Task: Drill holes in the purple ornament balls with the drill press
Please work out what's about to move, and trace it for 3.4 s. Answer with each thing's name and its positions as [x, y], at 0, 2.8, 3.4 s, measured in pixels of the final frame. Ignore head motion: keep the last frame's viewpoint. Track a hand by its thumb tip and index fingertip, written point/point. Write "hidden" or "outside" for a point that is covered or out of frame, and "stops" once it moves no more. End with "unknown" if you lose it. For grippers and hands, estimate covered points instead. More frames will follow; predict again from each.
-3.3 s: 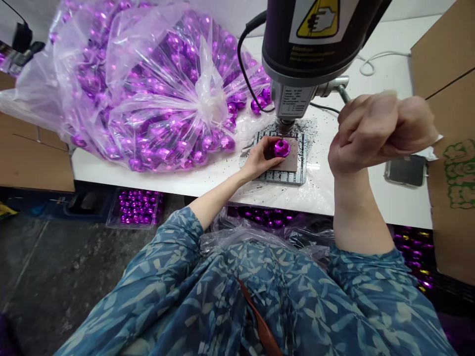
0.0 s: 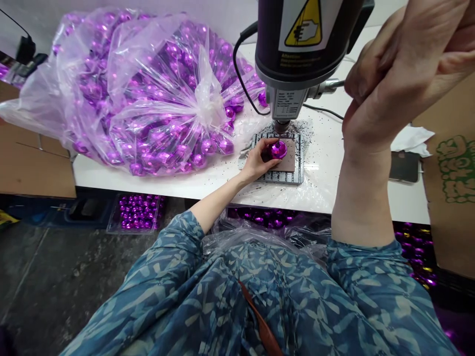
purple ornament ball: hidden [264, 143] [276, 147]
left hand: [281, 160]/[277, 141] [262, 141]/[261, 137] [280, 155]/[273, 140]

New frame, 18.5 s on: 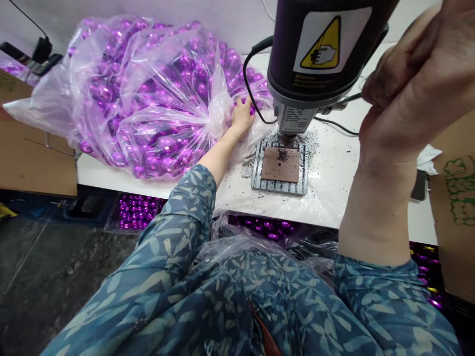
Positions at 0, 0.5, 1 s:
purple ornament ball: [249, 110] [252, 128] [269, 151]
left hand: [256, 118]/[253, 109] [253, 124]/[250, 121] [271, 153]/[264, 144]

